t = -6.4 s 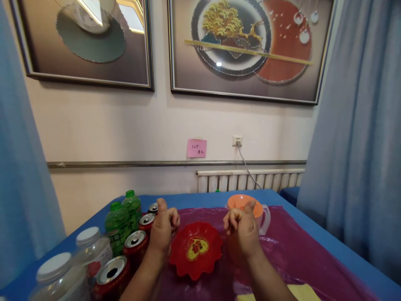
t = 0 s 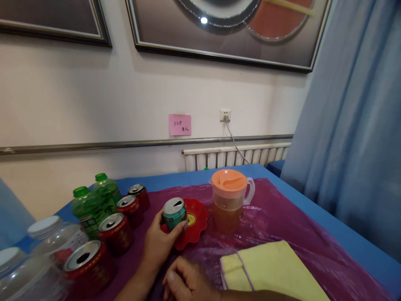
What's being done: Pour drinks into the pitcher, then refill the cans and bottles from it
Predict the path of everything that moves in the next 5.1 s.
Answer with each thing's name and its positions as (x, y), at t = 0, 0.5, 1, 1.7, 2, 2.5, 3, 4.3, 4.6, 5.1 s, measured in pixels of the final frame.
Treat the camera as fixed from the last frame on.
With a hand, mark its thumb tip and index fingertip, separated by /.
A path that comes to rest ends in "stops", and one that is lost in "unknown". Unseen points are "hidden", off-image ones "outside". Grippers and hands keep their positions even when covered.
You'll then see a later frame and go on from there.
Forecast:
green drink can: (175, 216) (180, 220) (178, 220) (177, 221) (175, 224) (179, 226) (180, 225) (183, 227) (184, 227) (186, 229)
clear pitcher with orange lid: (228, 201) (228, 201) (228, 201) (220, 190) (217, 195) (224, 206) (223, 209) (225, 213) stops
left hand: (183, 221)/(171, 209) (185, 224)/(175, 209) (185, 224)/(175, 209) (183, 226)/(174, 212) (182, 230)/(172, 211) (185, 233)/(178, 215) (187, 235)/(177, 214) (190, 238)/(180, 216) (190, 240)/(181, 216) (192, 243)/(183, 219)
right hand: (168, 274)/(163, 287) (167, 300)/outside (249, 186)/(251, 190) (237, 163)/(244, 178) (234, 164)/(242, 180) (228, 172)/(238, 184) (225, 176)/(236, 188) (221, 181)/(235, 192) stops

